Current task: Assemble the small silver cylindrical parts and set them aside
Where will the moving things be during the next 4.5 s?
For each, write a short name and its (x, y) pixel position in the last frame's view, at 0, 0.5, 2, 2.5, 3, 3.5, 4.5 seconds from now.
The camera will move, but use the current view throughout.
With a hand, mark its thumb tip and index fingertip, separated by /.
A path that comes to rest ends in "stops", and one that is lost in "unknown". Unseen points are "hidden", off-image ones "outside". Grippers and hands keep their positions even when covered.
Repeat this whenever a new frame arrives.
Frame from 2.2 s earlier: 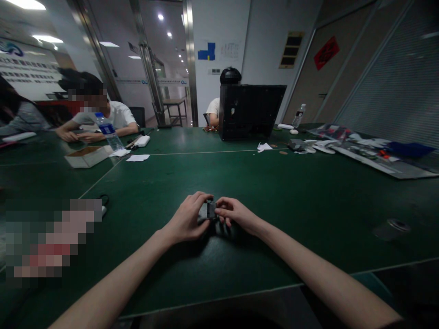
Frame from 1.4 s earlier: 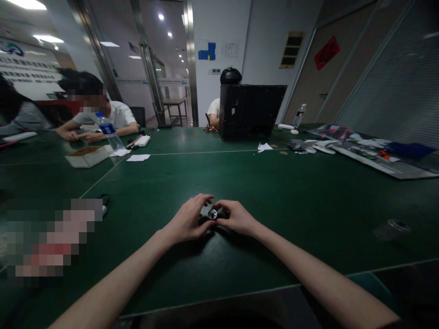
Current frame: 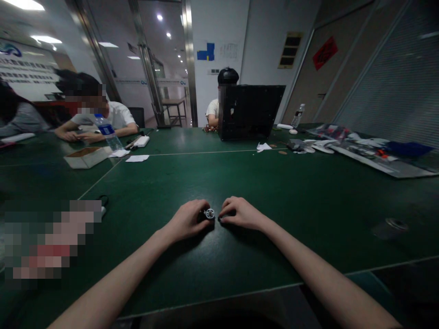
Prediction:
short silver cylinder: (210, 215) (210, 216) (343, 199) stops
right hand: (222, 221)/(218, 218) (223, 221)/(218, 211) (341, 197)/(343, 200) (255, 204)/(251, 194) (223, 223)/(218, 219) (216, 217)/(211, 217) (217, 218)/(213, 213)

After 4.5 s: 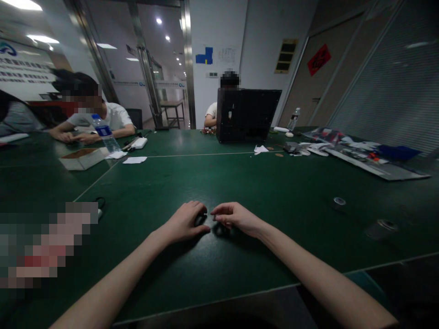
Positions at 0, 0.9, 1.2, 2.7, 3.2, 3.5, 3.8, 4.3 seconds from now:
tall silver cylinder: (380, 229) (380, 229) (380, 229) (380, 229) (307, 207) (224, 222) (212, 222) (212, 224)
left hand: (210, 229)/(208, 216) (211, 229)/(208, 217) (211, 228)/(207, 217) (211, 228)/(208, 218) (212, 229)/(208, 217) (210, 229)/(207, 217) (205, 226)/(207, 215) (206, 222)/(207, 217)
right hand: (215, 220)/(211, 215) (342, 196)/(338, 194) (344, 198)/(339, 195) (362, 215)/(372, 211) (311, 211)/(305, 202) (228, 232)/(214, 212) (216, 233)/(202, 211) (213, 237)/(208, 221)

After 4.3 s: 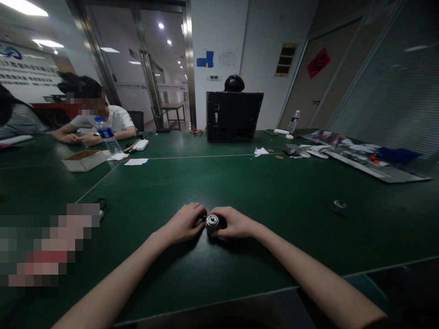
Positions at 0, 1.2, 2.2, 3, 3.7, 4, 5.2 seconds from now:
tall silver cylinder: (213, 225) (211, 225) (211, 223) (211, 223) (211, 223) (211, 222) (211, 216)
right hand: (214, 238)/(208, 223) (212, 238)/(210, 225) (211, 238)/(209, 224) (210, 234)/(206, 214) (214, 230)/(209, 214) (214, 231)/(207, 212) (217, 222)/(208, 206)

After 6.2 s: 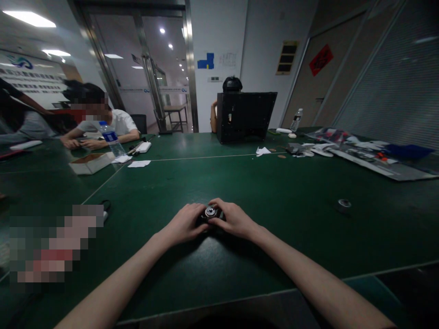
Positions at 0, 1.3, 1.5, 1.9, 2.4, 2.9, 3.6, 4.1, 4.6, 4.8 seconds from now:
left hand: (209, 226)/(210, 215) (208, 223)/(209, 216) (210, 221)/(212, 216) (210, 219)/(216, 213) (210, 216)/(217, 210) (214, 219)/(215, 214) stops
right hand: (211, 222)/(208, 207) (211, 225)/(207, 205) (213, 232)/(206, 203) (213, 231)/(206, 204) (211, 229)/(209, 203) (213, 229)/(209, 203) stops

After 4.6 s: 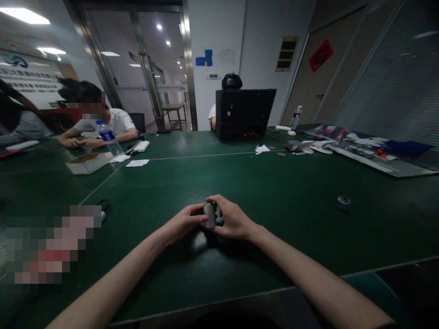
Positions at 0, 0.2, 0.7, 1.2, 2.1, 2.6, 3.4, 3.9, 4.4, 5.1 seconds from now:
tiny silver insert: hidden hidden hidden hidden hidden hidden hidden (210, 211) (215, 210) (217, 225)
left hand: (210, 219)/(216, 212) (212, 219)/(214, 211) (210, 221)/(214, 212) (210, 219)/(212, 206) (208, 222)/(212, 208) (207, 231)/(210, 215) (212, 232)/(211, 220) stops
right hand: (212, 228)/(207, 203) (213, 226)/(206, 203) (211, 230)/(204, 204) (211, 232)/(204, 204) (212, 231)/(204, 205) (211, 226)/(206, 211) (210, 217)/(208, 216) (212, 213)/(211, 212) (217, 212)/(214, 212) (220, 225)/(214, 226)

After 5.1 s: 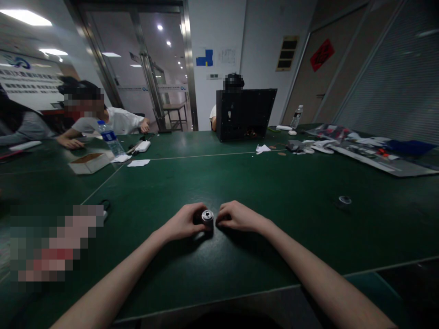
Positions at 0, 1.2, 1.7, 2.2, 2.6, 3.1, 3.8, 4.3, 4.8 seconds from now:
tall silver cylinder: (208, 220) (214, 208) (373, 228) (383, 229) (397, 231) stops
tiny silver insert: (217, 224) (219, 225) (219, 225) (219, 225) (219, 225) (210, 218) (207, 213) stops
right hand: (221, 224)/(215, 225) (211, 219)/(209, 205) (363, 223)/(371, 225) (347, 209)/(390, 190) (225, 227)/(218, 216) (210, 219)/(208, 218) (210, 208)/(205, 213) (210, 213)/(205, 212) (210, 218)/(204, 212)

